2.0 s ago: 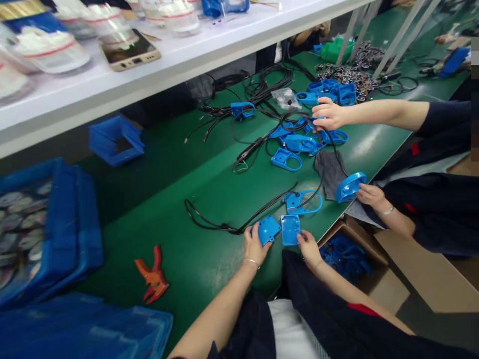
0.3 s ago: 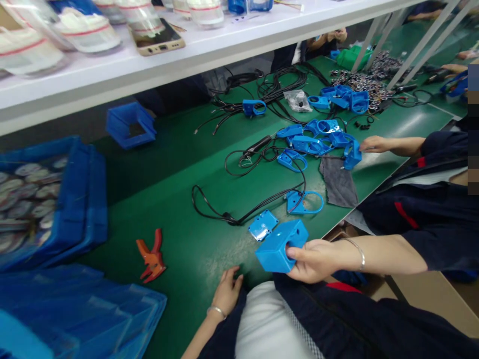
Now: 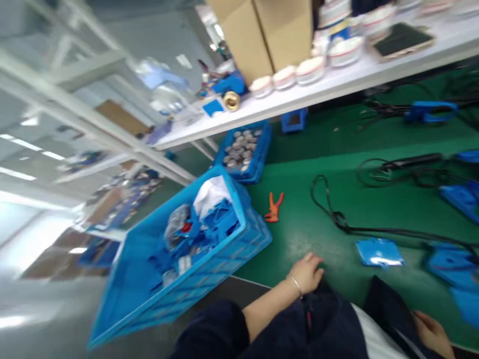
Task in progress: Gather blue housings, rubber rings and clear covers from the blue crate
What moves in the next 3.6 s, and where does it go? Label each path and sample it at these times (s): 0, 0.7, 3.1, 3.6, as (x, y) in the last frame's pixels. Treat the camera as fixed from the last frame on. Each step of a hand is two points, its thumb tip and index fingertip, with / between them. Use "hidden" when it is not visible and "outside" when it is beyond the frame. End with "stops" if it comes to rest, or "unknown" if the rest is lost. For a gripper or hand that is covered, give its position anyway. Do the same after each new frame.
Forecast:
plastic bag of black parts: (178, 223) (178, 223) (200, 228) (319, 241)
large blue crate: (180, 254) (148, 272) (120, 279) (120, 279)
left hand: (320, 269)/(319, 260) (164, 310)/(166, 300) (113, 239)/(121, 231) (289, 216)/(299, 212)
right hand: (402, 299)/(392, 291) (276, 251)/(284, 243) (159, 250)/(178, 226) (334, 268)/(341, 246)

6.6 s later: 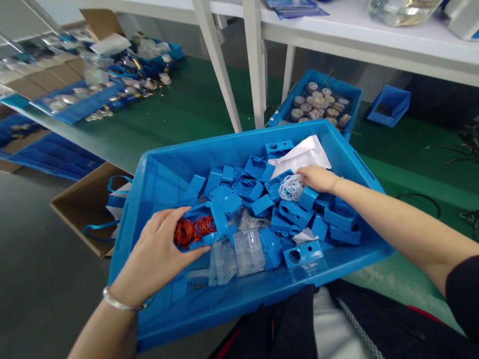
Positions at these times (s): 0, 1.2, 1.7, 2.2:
blue housing with red rubber rings: (198, 227) (190, 241) (324, 224) (474, 204)
stack of clear plastic covers: (249, 251) (264, 243) (416, 239) outside
bunch of white rubber rings: (290, 187) (292, 178) (292, 178) hidden
left hand: (208, 243)/(193, 207) (205, 257)/(174, 220) unknown
right hand: (301, 180)/(297, 176) (269, 237)/(262, 218) (475, 253)/(440, 214) outside

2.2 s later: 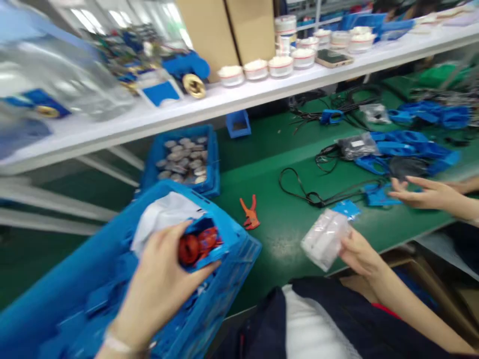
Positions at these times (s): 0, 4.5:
blue housing with red rubber rings: (200, 244) (183, 346)
stack of clear plastic covers: (326, 239) (141, 351)
left hand: (212, 260)/(192, 226) outside
right hand: (341, 240)/(329, 219) (175, 244)/(176, 229)

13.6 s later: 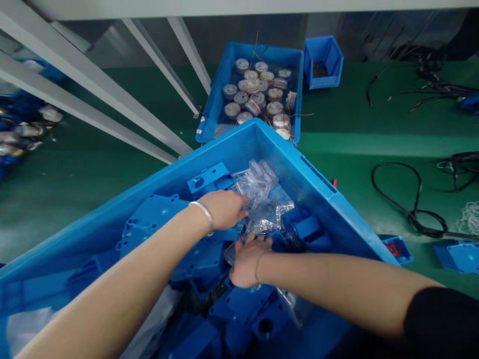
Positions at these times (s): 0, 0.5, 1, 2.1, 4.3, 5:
clear plastic cover: hidden hidden hidden hidden (209, 336) (216, 312)
left hand: (250, 217)/(246, 210) (262, 224)/(258, 213) (220, 248)/(220, 243) outside outside outside/(234, 337)
right hand: (238, 261)/(243, 239) (219, 322)/(220, 269) outside/(219, 329) (278, 338)/(277, 326) (248, 326)/(232, 298) (261, 310)/(257, 305)

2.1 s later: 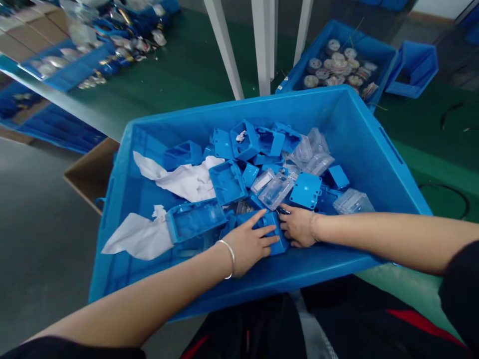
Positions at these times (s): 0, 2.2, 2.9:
left hand: (258, 261)/(275, 259) (241, 255)/(246, 245) (251, 249)/(256, 234)
right hand: (293, 246)/(292, 240) (259, 242)/(252, 220) (278, 232)/(275, 228)

